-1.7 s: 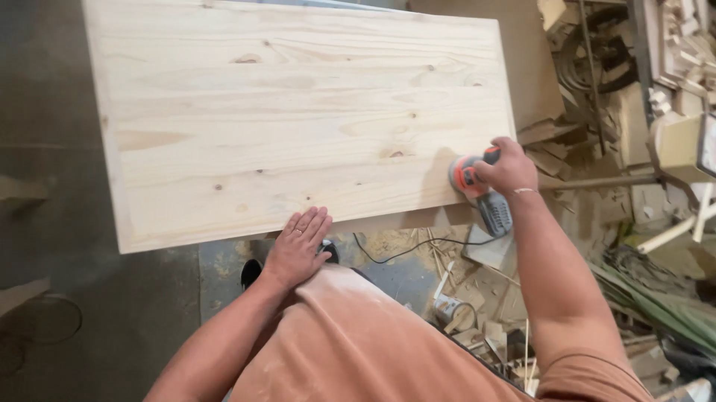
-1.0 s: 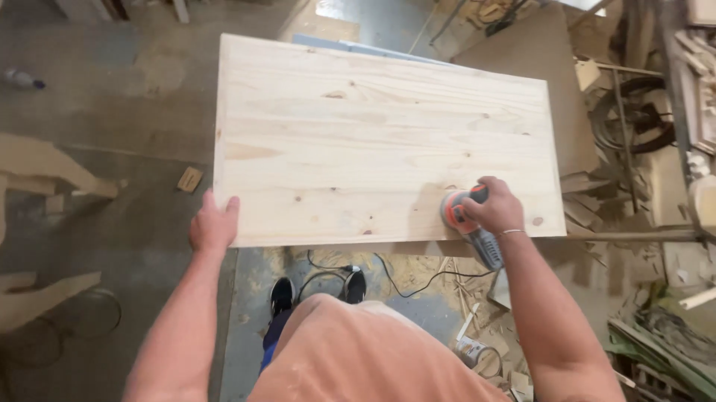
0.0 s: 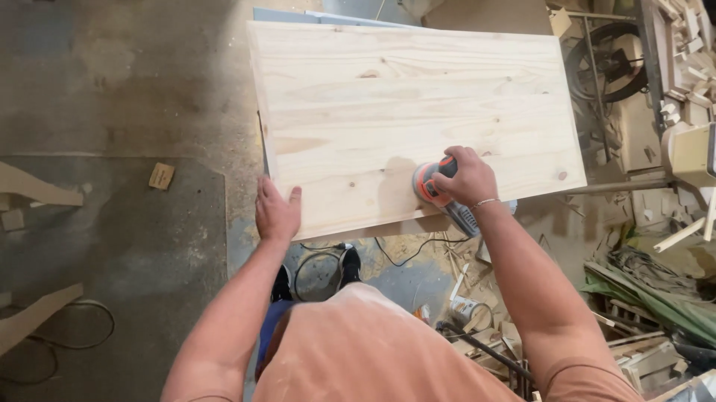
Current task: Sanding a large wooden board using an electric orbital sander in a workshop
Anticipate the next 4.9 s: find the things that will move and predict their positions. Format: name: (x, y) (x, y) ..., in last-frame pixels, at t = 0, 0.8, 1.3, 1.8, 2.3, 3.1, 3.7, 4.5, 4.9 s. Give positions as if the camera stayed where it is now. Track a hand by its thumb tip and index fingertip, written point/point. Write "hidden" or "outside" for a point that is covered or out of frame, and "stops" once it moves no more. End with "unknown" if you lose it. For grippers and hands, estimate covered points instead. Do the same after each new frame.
orange and grey orbital sander: (440, 185) (320, 221) (284, 193) (293, 168) (363, 180) (349, 191) (296, 209) (280, 202) (268, 219)
large pine board: (412, 123) (412, 123) (361, 139) stops
left hand: (298, 189)/(266, 178) (279, 205)/(268, 183) (277, 227)/(264, 211) (278, 207)/(258, 198) (288, 231)/(259, 208) (277, 145)/(261, 102) (267, 142)/(269, 94) (265, 138)/(269, 89) (256, 141)/(267, 88)
right hand: (432, 178)/(447, 155) (312, 229)/(318, 197) (266, 198)/(285, 178) (283, 175)/(295, 148) (357, 184)/(368, 154) (342, 193)/(364, 170) (286, 216)/(316, 197) (277, 207)/(302, 193) (258, 225)/(293, 207)

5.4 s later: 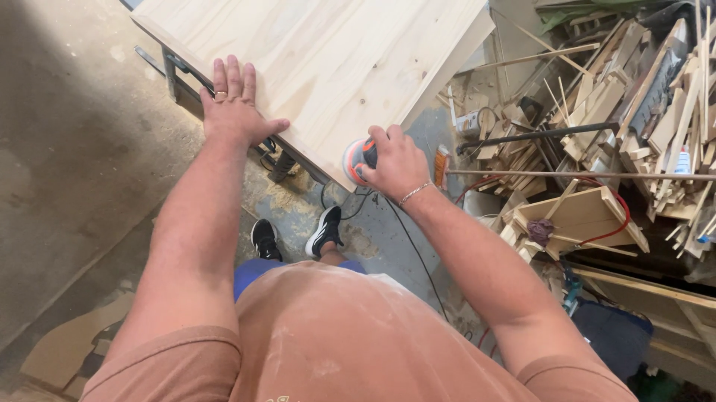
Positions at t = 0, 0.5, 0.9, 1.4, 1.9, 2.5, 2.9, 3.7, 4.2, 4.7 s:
orange and grey orbital sander: (362, 160) (359, 170) (353, 180) (356, 181) (382, 149) (367, 169) (363, 172) (363, 168) (361, 159) (377, 143)
right hand: (361, 170)/(372, 134) (357, 181)/(368, 147) (352, 194)/(360, 160) (356, 193)/(365, 161) (380, 154)/(395, 123) (367, 179)/(379, 147) (362, 182)/(374, 149) (360, 180)/(373, 147) (361, 171)/(371, 138) (373, 151)/(388, 121)

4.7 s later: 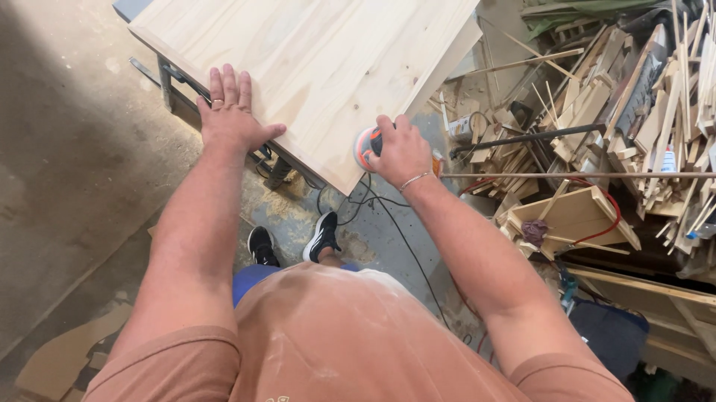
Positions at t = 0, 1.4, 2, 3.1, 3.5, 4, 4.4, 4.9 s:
orange and grey orbital sander: (373, 147) (357, 171) (382, 132) (380, 158) (363, 180) (379, 167) (370, 172) (369, 174)
right hand: (369, 155)/(382, 125) (357, 180)/(367, 147) (386, 130)/(396, 107) (379, 161)/(392, 131) (361, 192)/(370, 161) (377, 175)/(388, 144) (370, 181)/(383, 149) (369, 183)/(379, 151)

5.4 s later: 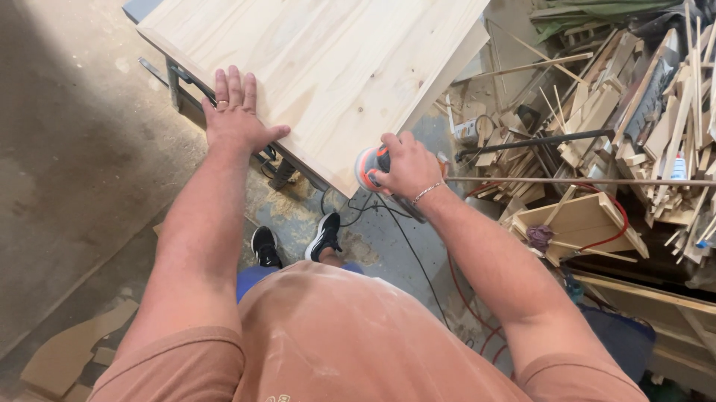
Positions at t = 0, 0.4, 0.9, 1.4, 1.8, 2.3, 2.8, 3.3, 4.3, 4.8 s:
orange and grey orbital sander: (377, 168) (368, 169) (388, 135) (358, 169) (353, 156) (321, 144) (315, 147) (348, 168) (327, 155) (343, 172)
left hand: (290, 128)/(248, 74) (289, 128)/(249, 73) (290, 128)/(250, 78) (290, 128)/(251, 77) (289, 122)/(249, 77) (282, 117)/(247, 72) (279, 116)/(247, 72) (282, 115)/(249, 76) (278, 114)/(248, 76) (278, 110)/(249, 76)
right hand: (374, 176)/(385, 143) (366, 180)/(376, 147) (389, 139)/(400, 106) (359, 181)/(364, 147) (355, 165)/(359, 129) (321, 152)/(327, 121) (309, 146)/(325, 122) (351, 179)/(351, 147) (329, 165)/(332, 132) (346, 183)/(348, 153)

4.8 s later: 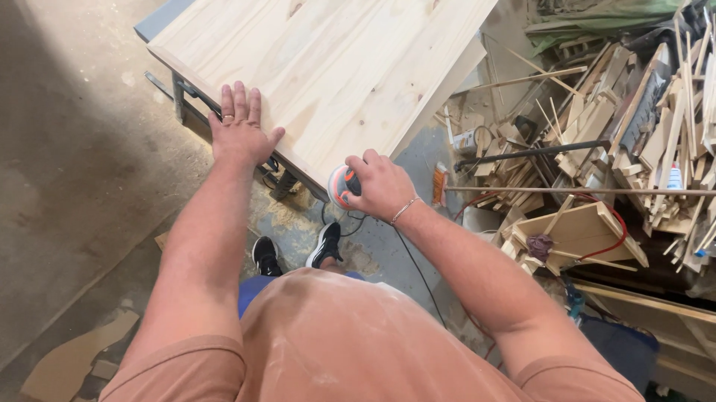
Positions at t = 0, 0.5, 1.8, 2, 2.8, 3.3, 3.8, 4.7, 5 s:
orange and grey orbital sander: (347, 185) (320, 176) (350, 184) (333, 179) (347, 168) (377, 182) (342, 184) (334, 176) (358, 184)
right hand: (349, 196)/(351, 166) (320, 186)/(322, 153) (353, 195)/(356, 164) (333, 189)/(339, 160) (345, 178)/(352, 146) (379, 192)/(384, 161) (344, 195)/(345, 165) (338, 187)/(338, 155) (360, 196)/(361, 165)

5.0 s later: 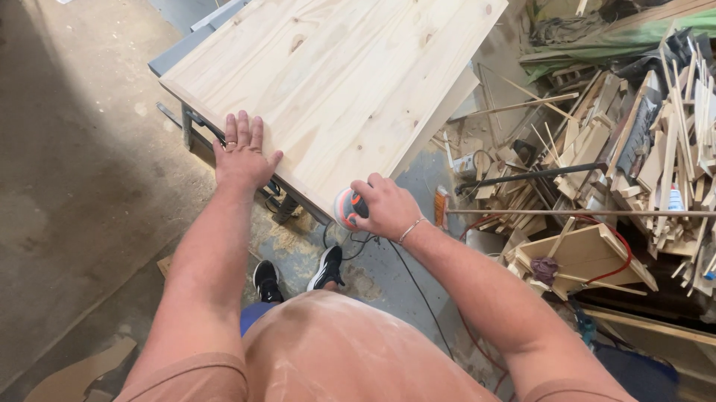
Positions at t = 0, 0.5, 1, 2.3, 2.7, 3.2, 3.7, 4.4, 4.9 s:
orange and grey orbital sander: (352, 208) (372, 180) (379, 162) (355, 179) (360, 165) (345, 151) (308, 145) (335, 176) (346, 195)
left hand: (282, 152)/(259, 121) (286, 154)/(259, 120) (356, 260)/(350, 217) (361, 198)/(342, 184) (387, 163)/(357, 142) (357, 161)/(337, 126) (322, 149)/(287, 116) (338, 189)/(324, 156) (350, 209)/(341, 175)
right hand: (355, 219)/(356, 189) (372, 184)/(380, 154) (379, 164)/(392, 133) (352, 167)/(342, 151) (364, 154)/(357, 137) (375, 167)/(376, 139) (370, 165)/(373, 136) (361, 157)/(367, 129) (360, 155)/(366, 127)

